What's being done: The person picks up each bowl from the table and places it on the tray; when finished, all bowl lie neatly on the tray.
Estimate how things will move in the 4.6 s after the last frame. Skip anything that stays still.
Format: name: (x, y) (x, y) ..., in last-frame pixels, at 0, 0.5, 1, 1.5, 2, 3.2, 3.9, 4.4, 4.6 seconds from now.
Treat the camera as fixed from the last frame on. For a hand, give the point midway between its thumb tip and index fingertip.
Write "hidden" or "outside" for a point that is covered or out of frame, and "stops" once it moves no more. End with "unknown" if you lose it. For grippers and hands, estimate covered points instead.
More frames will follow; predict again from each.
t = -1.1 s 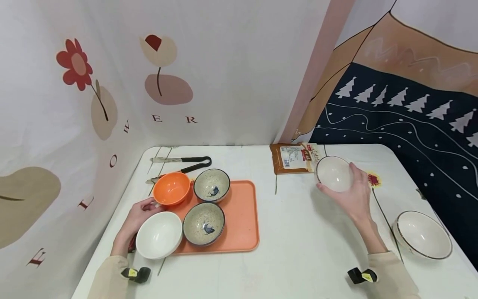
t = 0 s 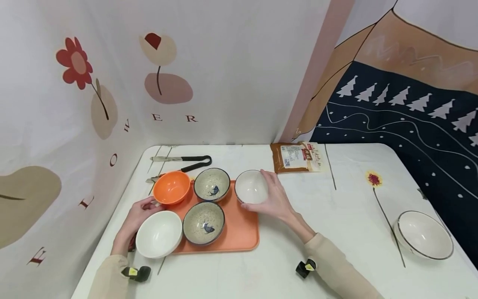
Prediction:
white bowl with dark rim: (252, 188) (245, 188) stops
white bowl with dark rim: (423, 235) (423, 235) (423, 235) (423, 235) (423, 235) (422, 234) (419, 230) (383, 207) (367, 201)
right hand: (246, 187) (239, 187) (235, 188) (256, 187) (305, 188) (419, 234) (417, 230) (381, 206) (364, 200)

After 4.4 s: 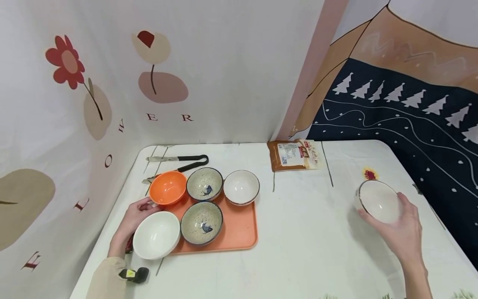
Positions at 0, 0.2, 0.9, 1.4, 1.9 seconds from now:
white bowl with dark rim: (379, 203) (365, 198) (296, 204) (259, 219) (243, 224)
right hand: (377, 202) (361, 197) (289, 203) (251, 220) (236, 226)

